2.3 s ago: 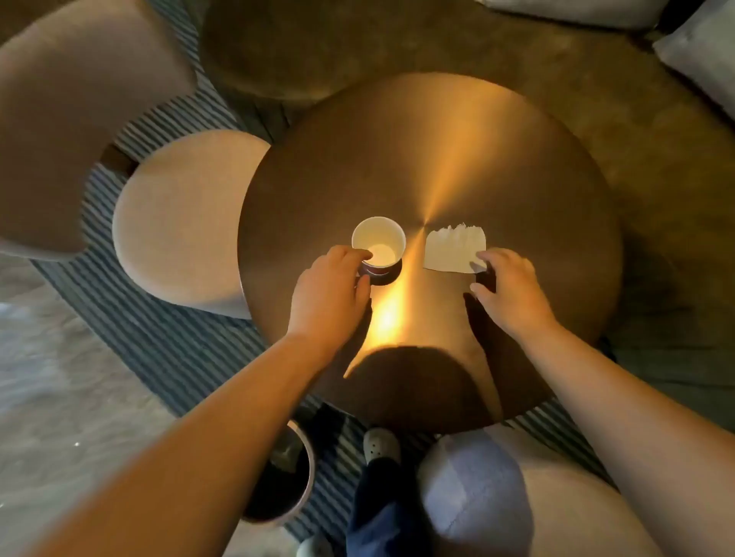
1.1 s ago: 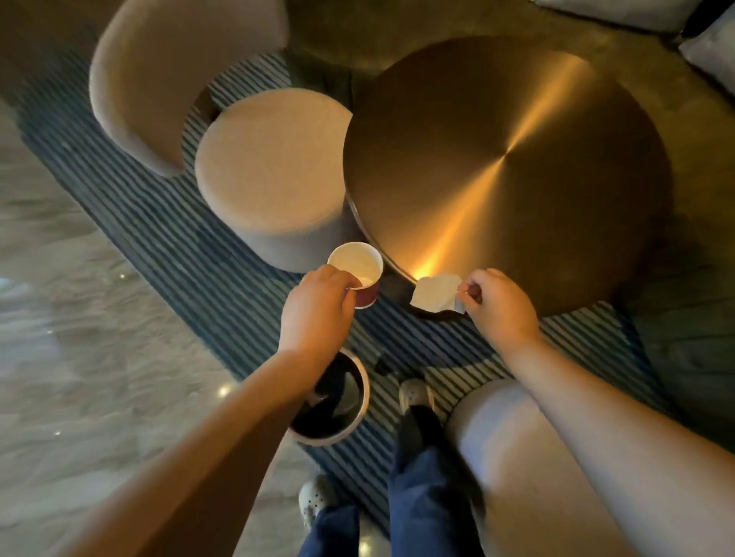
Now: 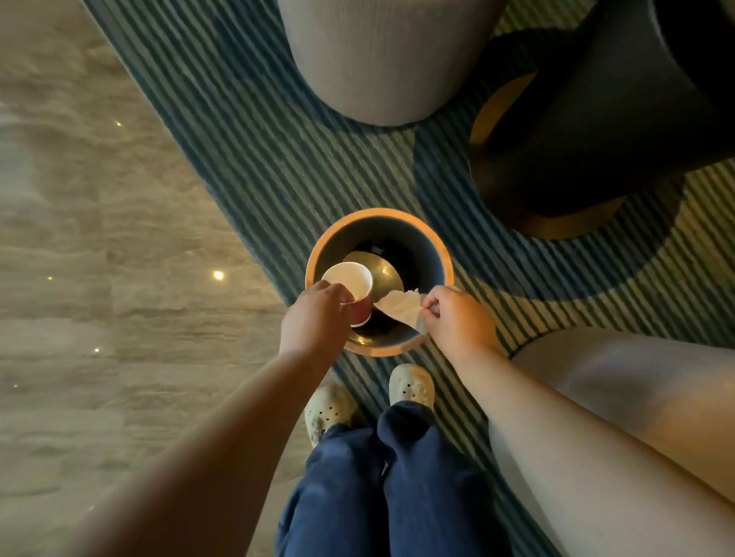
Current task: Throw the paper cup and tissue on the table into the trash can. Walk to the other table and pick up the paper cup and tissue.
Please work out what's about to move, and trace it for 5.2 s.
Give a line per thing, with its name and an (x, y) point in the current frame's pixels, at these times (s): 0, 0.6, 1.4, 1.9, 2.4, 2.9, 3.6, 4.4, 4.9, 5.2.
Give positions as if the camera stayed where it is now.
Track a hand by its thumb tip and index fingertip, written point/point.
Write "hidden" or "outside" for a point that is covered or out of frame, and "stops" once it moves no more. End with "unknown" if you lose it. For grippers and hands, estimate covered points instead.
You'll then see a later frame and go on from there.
red paper cup: (350, 292) (376, 308) hidden hidden hidden hidden hidden hidden hidden hidden
flat white tissue: (401, 307) (391, 279) hidden hidden hidden hidden hidden hidden hidden hidden
left hand: (354, 298)/(351, 293) (362, 288)/(366, 282) unknown
right hand: (421, 308)/(422, 306) (425, 293)/(429, 288) unknown

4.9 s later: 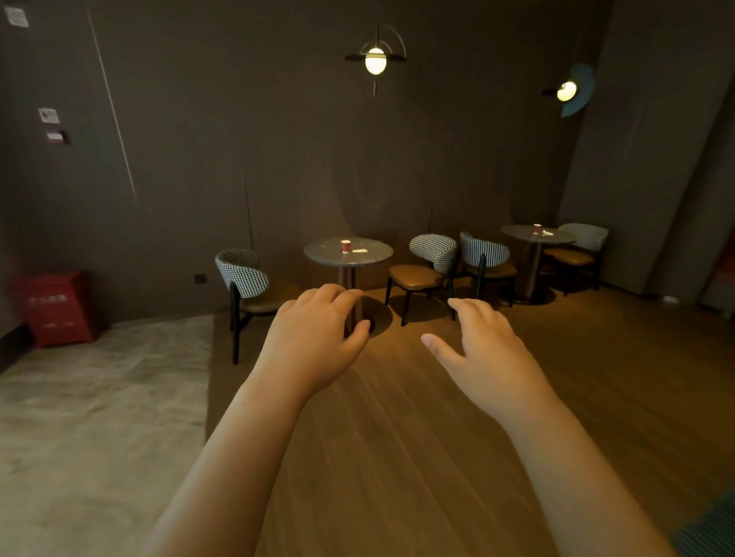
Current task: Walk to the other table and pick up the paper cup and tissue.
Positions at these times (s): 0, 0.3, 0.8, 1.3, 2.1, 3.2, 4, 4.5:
left hand: (371, 316)/(367, 279) (366, 271)/(362, 251) (354, 232)/(350, 225) (343, 217)/(340, 211) (359, 212)/(356, 207) (344, 235)/(345, 234) (347, 240)/(345, 241) (345, 242)/(343, 241)
right hand: (421, 330)/(448, 288) (398, 278)/(421, 253) (378, 228)/(383, 222) (360, 215)/(364, 210) (374, 213)/(377, 212) (358, 240)/(360, 240) (362, 248)/(361, 248) (362, 248)/(362, 248)

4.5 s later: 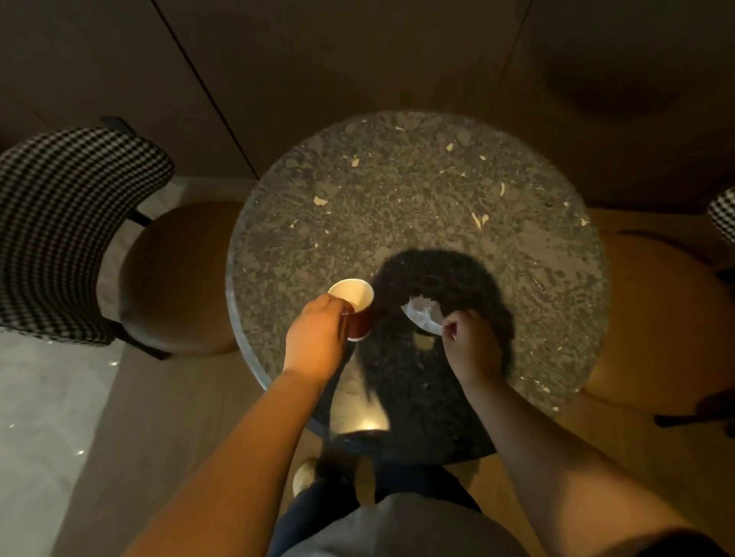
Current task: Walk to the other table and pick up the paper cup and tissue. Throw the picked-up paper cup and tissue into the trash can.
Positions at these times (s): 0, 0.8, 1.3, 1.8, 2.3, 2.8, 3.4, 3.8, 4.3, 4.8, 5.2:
red paper cup: (354, 307) outside outside hidden hidden hidden hidden hidden hidden hidden hidden
thin torn white tissue: (424, 315) outside outside hidden hidden hidden hidden hidden hidden hidden hidden
left hand: (343, 325)/(344, 309) outside outside unknown
right hand: (445, 327)/(443, 327) outside outside unknown

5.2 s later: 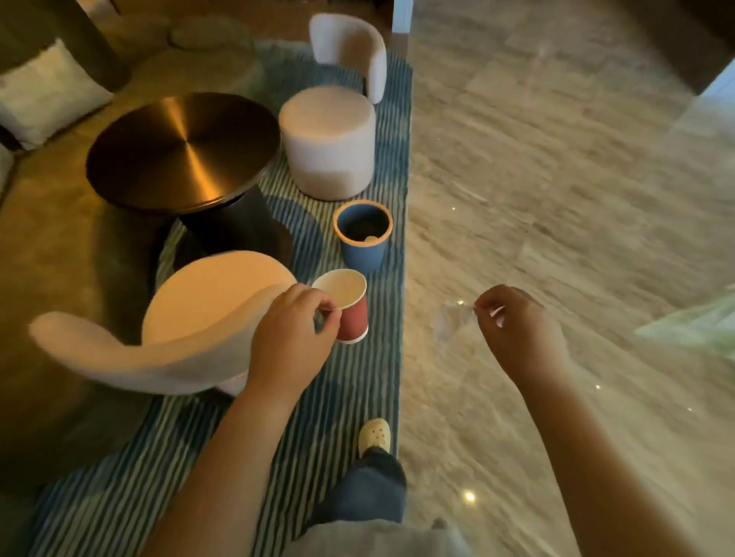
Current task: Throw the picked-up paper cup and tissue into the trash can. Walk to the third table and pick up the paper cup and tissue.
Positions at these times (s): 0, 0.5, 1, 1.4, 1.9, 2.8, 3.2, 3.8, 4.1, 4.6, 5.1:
red paper cup: (343, 303) (366, 134) (366, 90) (356, 156) (352, 209) (350, 208) (350, 208) hidden hidden hidden hidden
thin torn white tissue: (455, 322) (451, 122) (409, 55) (378, 129) (365, 192) (357, 190) (357, 190) hidden hidden hidden hidden
left hand: (337, 314)/(333, 307) (360, 141)/(356, 139) (362, 100)/(359, 101) (352, 168)/(351, 168) (349, 216)/(348, 217) (347, 209)/(346, 204) (327, 125)/(319, 115) (224, 9)/outside outside unknown
right hand: (480, 307)/(476, 308) (463, 149)/(461, 148) (418, 87)/(416, 89) (394, 154)/(393, 158) (376, 212)/(377, 212) (363, 206)/(364, 203) (333, 115)/(335, 110) (250, 4)/outside outside unknown

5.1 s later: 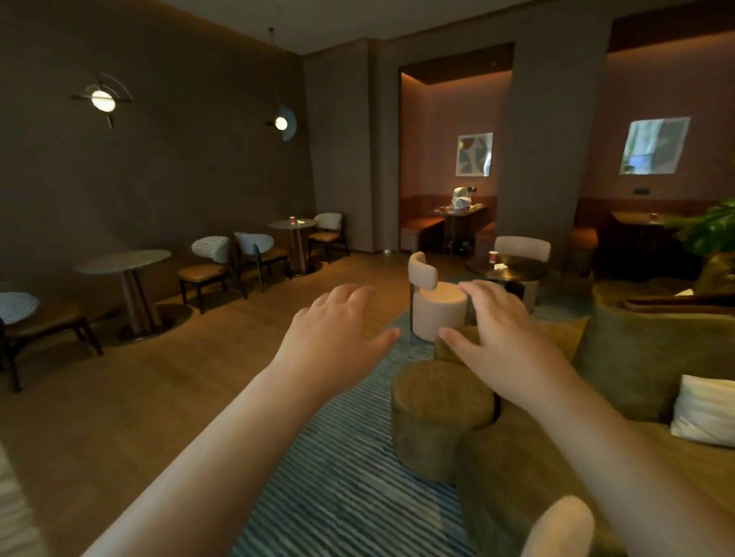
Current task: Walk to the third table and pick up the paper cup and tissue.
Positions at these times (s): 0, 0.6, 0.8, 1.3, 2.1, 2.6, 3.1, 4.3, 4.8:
left hand: (403, 323)/(380, 274) (335, 258)/(327, 239) (309, 246)/(303, 229) (336, 226)/(334, 214) (345, 213)/(344, 208) (379, 215)/(382, 210) (411, 214)/(413, 210) (477, 232)/(478, 231) (487, 245)/(488, 244)
right hand: (433, 322)/(454, 272) (356, 270)/(368, 245) (330, 256)/(339, 234) (346, 229)/(358, 216) (361, 216)/(368, 210) (390, 221)/(399, 215) (422, 222)/(432, 219) (490, 242)/(495, 242) (498, 259)/(500, 260)

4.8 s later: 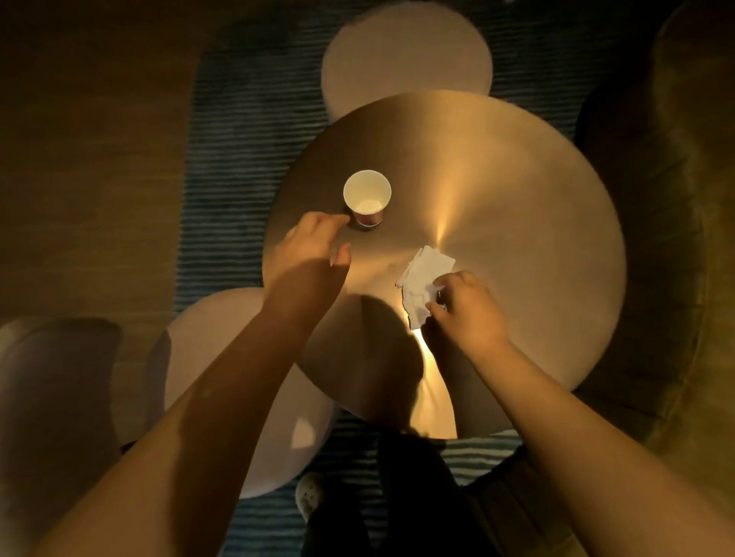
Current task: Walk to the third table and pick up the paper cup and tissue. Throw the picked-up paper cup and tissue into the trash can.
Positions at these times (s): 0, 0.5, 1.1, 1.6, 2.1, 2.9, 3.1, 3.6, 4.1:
red paper cup: (367, 196) (367, 196) (367, 196) (322, 256) outside hidden hidden hidden hidden
crumpled white tissue: (423, 284) (425, 296) (426, 298) (399, 304) (122, 441) hidden hidden hidden hidden
left hand: (344, 242)/(343, 214) (361, 236)/(365, 217) (365, 213)/(364, 202) (314, 275)/(312, 264) outside unknown
right hand: (430, 303)/(435, 283) (432, 299)/(432, 298) (435, 302)/(434, 302) (409, 309)/(407, 308) (122, 469)/(120, 463) unknown

